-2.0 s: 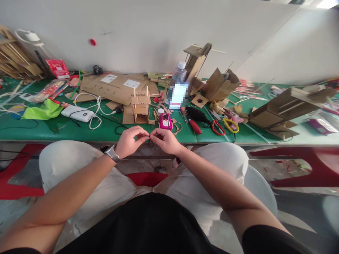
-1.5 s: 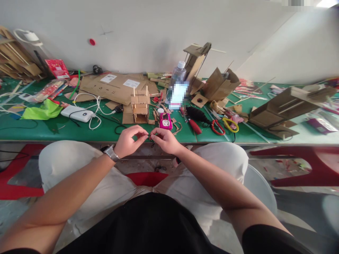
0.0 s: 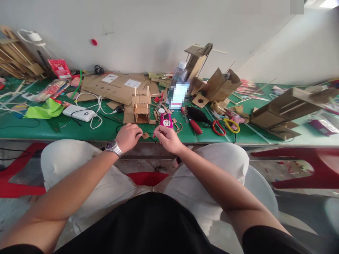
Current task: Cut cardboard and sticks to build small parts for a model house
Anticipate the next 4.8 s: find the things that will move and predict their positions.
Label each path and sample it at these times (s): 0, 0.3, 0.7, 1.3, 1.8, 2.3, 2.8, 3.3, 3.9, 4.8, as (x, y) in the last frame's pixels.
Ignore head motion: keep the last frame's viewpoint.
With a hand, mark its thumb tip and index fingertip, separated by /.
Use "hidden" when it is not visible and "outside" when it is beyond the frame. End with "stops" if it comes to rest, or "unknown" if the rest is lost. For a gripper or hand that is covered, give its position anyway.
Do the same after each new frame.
thin black cord: (153, 138) (152, 139) (147, 146) (132, 121) (105, 122) (144, 133) (141, 133) (130, 121) (135, 125) (138, 126)
small cardboard square with a hole: (146, 135) (147, 134) (148, 136) (157, 128) (158, 128) hidden hidden hidden hidden hidden
left hand: (142, 134)/(142, 135) (144, 132)/(145, 133) (148, 135)/(148, 136) (110, 104)/(109, 106) (94, 96)/(92, 101) (137, 126)/(136, 127) (134, 126)/(134, 127) (108, 104)/(108, 105) (98, 107)/(102, 94) (111, 132)/(117, 118)
right hand: (154, 131)/(155, 137) (150, 136)/(155, 135) (145, 142)/(147, 137) (153, 132)/(154, 128) (154, 131)/(155, 128) (152, 133)/(148, 136) (148, 138)/(144, 146) (153, 134)/(149, 141) (159, 124)/(155, 131) (184, 107)/(175, 106)

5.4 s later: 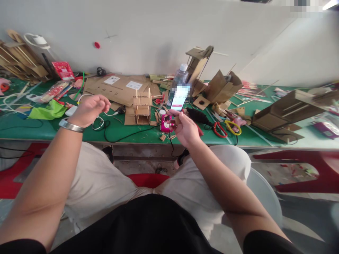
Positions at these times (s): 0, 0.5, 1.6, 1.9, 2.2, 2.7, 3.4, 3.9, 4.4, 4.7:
thin black cord: (135, 132) (123, 136) (114, 140) (113, 140) (113, 140) (113, 140) (112, 140) (112, 140) (148, 138) (148, 138)
small cardboard square with a hole: hidden (155, 135) (151, 133) (151, 133) (150, 133) (150, 134) (148, 133) (147, 133) (146, 129) (144, 127)
left hand: (107, 104)/(110, 106) (160, 141)/(156, 145) (151, 136)/(150, 142) (152, 136)/(151, 142) (152, 136)/(151, 141) (152, 137)/(151, 143) (149, 135)/(149, 139) (148, 136)/(148, 139) (145, 131)/(146, 134) (144, 128)/(145, 129)
right hand: (179, 111)/(169, 111) (156, 128)/(145, 128) (156, 131)/(154, 128) (155, 132)/(154, 132) (153, 135)/(152, 134) (153, 135)/(152, 135) (153, 139)/(146, 134) (154, 139)/(145, 135) (195, 122)/(198, 120) (193, 127)/(196, 127)

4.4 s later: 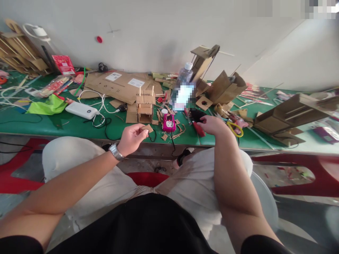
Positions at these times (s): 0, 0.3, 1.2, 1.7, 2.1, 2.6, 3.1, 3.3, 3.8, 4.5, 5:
red utility knife: (198, 128) (199, 129) (165, 141) (164, 141) (164, 141) (162, 142) (161, 144) (163, 145) (164, 144) (161, 146) (186, 126)
right hand: (198, 123)/(200, 120) (195, 127)/(198, 128) (161, 148)/(161, 144) (161, 148)/(162, 145) (161, 148)/(165, 148) (159, 149)/(162, 148) (155, 149)/(160, 149) (155, 146)/(155, 148) (157, 144)/(153, 144) (153, 149)/(155, 149) (179, 129)/(178, 126)

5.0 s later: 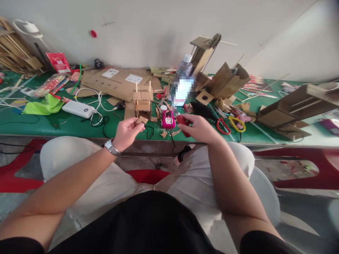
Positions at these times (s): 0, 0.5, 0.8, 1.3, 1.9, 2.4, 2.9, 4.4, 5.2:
red utility knife: (183, 123) (195, 125) (195, 126) (166, 131) (161, 134) (160, 134) (160, 136) (168, 131) (165, 136)
small cardboard square with a hole: (142, 121) (143, 121) (143, 122) (146, 121) (147, 122) (147, 123) (147, 123) stops
right hand: (178, 126)/(177, 123) (192, 127)/(196, 121) (193, 126)/(195, 123) (163, 136)/(158, 130) (158, 140)/(156, 137) (159, 140)/(155, 136) (159, 140)/(153, 133) (165, 135)/(161, 127) (162, 141)/(157, 137)

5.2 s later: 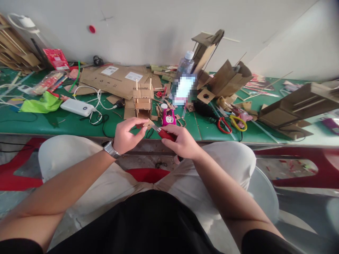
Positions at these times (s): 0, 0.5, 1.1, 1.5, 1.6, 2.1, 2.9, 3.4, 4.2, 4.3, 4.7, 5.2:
red utility knife: (166, 135) (165, 136) (166, 138) (165, 140) (167, 140) (200, 114) (201, 124) stops
thin black cord: (150, 133) (150, 133) (150, 133) (150, 133) (150, 133) (150, 133) (152, 133) (154, 134) (154, 135) (154, 135) (153, 132) (154, 122)
small cardboard square with a hole: (149, 123) (149, 124) (150, 127) (151, 130) (150, 128) (148, 124) (152, 129) (152, 131) (151, 132) (151, 131) (151, 130) (143, 123)
left hand: (147, 128)/(149, 122) (147, 128)/(151, 124) (148, 130)/(150, 126) (148, 129)/(151, 128) (147, 128)/(150, 126) (146, 124)/(146, 119) (151, 131)/(150, 126) (151, 130)/(149, 128) (155, 135)/(154, 133) (155, 135)/(155, 131) (155, 135)/(154, 130) (146, 129)/(146, 121)
right hand: (163, 140)/(158, 136) (164, 140)/(157, 135) (165, 143)/(157, 137) (164, 146)/(158, 142) (165, 145)/(159, 141) (195, 119)/(195, 109) (151, 136)/(150, 128) (150, 139)/(150, 127) (149, 140)/(148, 127) (150, 140)/(149, 127) (154, 133)/(152, 129) (164, 125)/(163, 125)

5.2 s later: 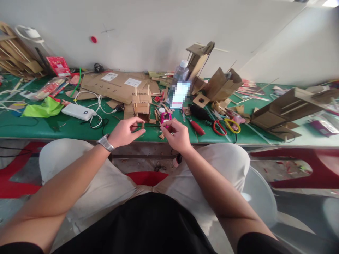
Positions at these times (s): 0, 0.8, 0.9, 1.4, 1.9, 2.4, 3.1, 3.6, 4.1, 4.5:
thin black cord: (152, 125) (148, 129) (149, 129) (130, 132) (149, 138) (149, 135) stops
left hand: (145, 131)/(145, 125) (135, 132)/(140, 126) (136, 131)/(140, 125) (151, 131)/(150, 140) (150, 139)/(146, 142) (149, 138)/(146, 142) (149, 136)/(146, 141) (150, 136)/(147, 140) (149, 134)/(148, 138) (148, 133)/(147, 132)
right hand: (162, 127)/(161, 127) (160, 130)/(159, 130) (160, 130)/(159, 130) (156, 135)/(154, 135) (154, 138)/(151, 138) (149, 135)/(150, 134) (149, 134)/(151, 132) (149, 134)/(147, 133) (149, 132)/(150, 135) (149, 133)/(150, 135)

